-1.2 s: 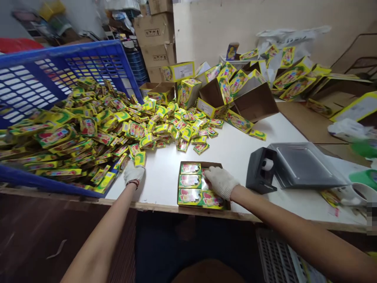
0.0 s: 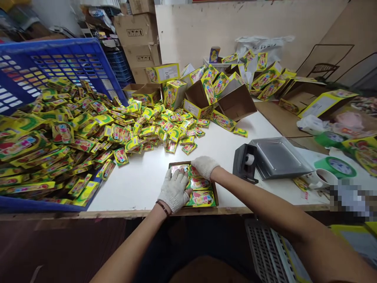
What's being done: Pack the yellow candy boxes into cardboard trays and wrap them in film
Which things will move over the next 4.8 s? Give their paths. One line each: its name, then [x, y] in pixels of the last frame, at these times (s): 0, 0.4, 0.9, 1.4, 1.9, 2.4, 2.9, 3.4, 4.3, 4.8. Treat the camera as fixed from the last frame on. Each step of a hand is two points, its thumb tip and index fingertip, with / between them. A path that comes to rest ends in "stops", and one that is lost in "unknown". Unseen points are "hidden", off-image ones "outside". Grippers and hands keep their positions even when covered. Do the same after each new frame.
yellow candy box: hidden hidden hidden hidden [168, 146] [181, 174] [199, 197] stops
yellow candy box: hidden hidden hidden hidden hidden hidden hidden hidden [186, 184] [188, 172]
left hand: [190, 189]/[188, 175] [190, 189]/[188, 174] [177, 168]/[176, 166] [149, 139]/[143, 127] [141, 179]/[140, 166] [181, 173]/[174, 162] [158, 179]/[151, 176] [153, 176]/[146, 170] [174, 183]/[172, 192] [181, 176]/[180, 182]
right hand: [196, 169]/[196, 168] [199, 176]/[195, 172] [195, 163]/[191, 160] [173, 139]/[175, 133] [175, 152]/[172, 142] [191, 168]/[185, 164] [204, 191]/[203, 192] [203, 197]/[202, 193] [209, 201]/[210, 203] [198, 172]/[200, 168]

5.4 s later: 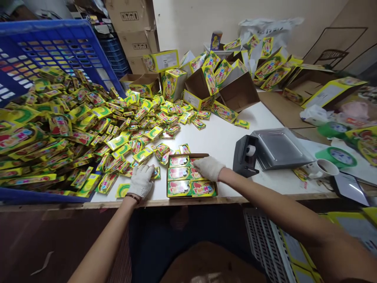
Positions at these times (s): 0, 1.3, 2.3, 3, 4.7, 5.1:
yellow candy box: hidden hidden [157, 164] [178, 165] hidden hidden
yellow candy box: [125, 190] [125, 190] [125, 190] [125, 190] [85, 190] [150, 156]
left hand: [151, 179]/[155, 169] [202, 173]/[198, 161] [160, 160]/[156, 153] [170, 174]/[167, 170] [113, 175]/[112, 171] [147, 165]/[149, 158]
right hand: [195, 169]/[196, 170] [203, 151]/[198, 149] [179, 183]/[181, 165] [178, 164]/[175, 156] [179, 173]/[182, 172] [173, 156]/[174, 146]

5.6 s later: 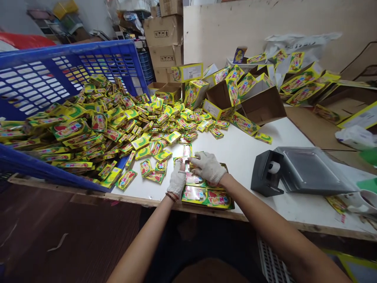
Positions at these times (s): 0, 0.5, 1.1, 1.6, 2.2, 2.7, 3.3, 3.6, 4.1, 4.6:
yellow candy box: hidden hidden hidden [161, 172] [182, 171] [219, 180] [212, 176] [216, 176] hidden hidden
yellow candy box: hidden hidden hidden [152, 177] [152, 177] [149, 176] [168, 171] [187, 174] [211, 169] [197, 164]
left hand: [183, 162]/[183, 158] [183, 165]/[184, 158] [152, 167]/[146, 163] [186, 184]/[182, 164] [180, 177]/[173, 164] [175, 173]/[166, 161] [159, 167]/[169, 162] [185, 170]/[185, 166] [210, 172]/[209, 165] [194, 163]/[193, 158]
right hand: [193, 168]/[189, 160] [204, 162]/[204, 150] [187, 181]/[188, 167] [205, 170]/[200, 173] [214, 189]/[209, 186] [223, 170]/[219, 171] [221, 180]/[207, 168] [218, 183]/[208, 170] [221, 162]/[211, 161] [220, 165]/[217, 159]

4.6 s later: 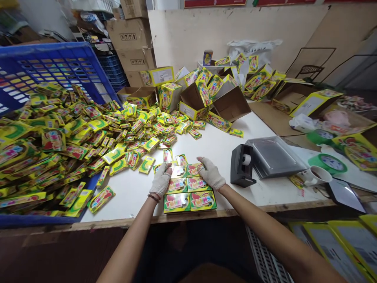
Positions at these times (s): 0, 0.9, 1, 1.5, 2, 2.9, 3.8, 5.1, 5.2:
clear plastic film sheet: hidden hidden hidden hidden hidden [188, 180] [205, 182] [208, 191] [208, 190]
left hand: [173, 170]/[173, 165] [193, 185]/[190, 168] [195, 188]/[191, 168] [193, 188]/[190, 169] [196, 189]/[191, 168] [172, 159]/[169, 162] [201, 173]/[190, 150] [196, 169]/[191, 154] [197, 168]/[191, 154]
right hand: [200, 167]/[197, 161] [190, 169]/[189, 161] [195, 166]/[195, 157] [267, 149]/[267, 147] [266, 145]/[269, 139] [193, 158]/[195, 156] [194, 159]/[192, 160] [193, 160]/[194, 165] [192, 161]/[194, 166]

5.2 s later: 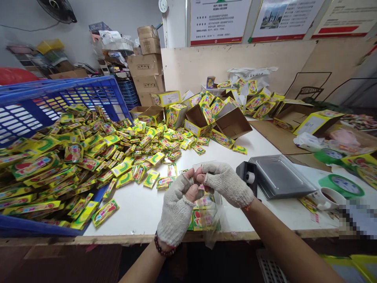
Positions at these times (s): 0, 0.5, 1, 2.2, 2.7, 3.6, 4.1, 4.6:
clear plastic film sheet: [209, 206] [208, 206] [208, 194] [207, 197] [197, 154] [190, 203] stops
left hand: [199, 184]/[194, 170] [196, 180]/[194, 171] [199, 176]/[199, 169] [200, 187]/[200, 173] [150, 166]/[152, 160] [168, 191]/[171, 188] [170, 182]/[172, 184] [209, 198]/[209, 185]

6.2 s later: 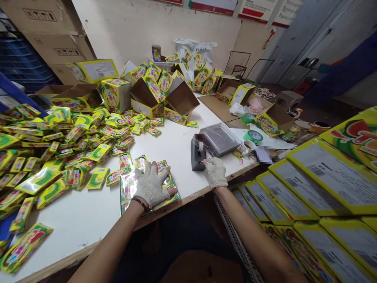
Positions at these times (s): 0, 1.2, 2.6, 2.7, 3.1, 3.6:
cardboard tray of candy boxes: [150, 189] [150, 189] [156, 176] stops
clear plastic film sheet: [148, 189] [150, 188] [154, 176] stops
left hand: [175, 188]/[168, 167] [170, 180]/[168, 167] [145, 207]/[151, 205] [144, 208]/[149, 210] [142, 211]/[148, 213] [147, 213]/[157, 199]
right hand: [204, 160]/[204, 164] [172, 184]/[176, 184] [200, 169]/[205, 174] [200, 170]/[205, 174] [194, 182]/[199, 186] [156, 204]/[162, 208]

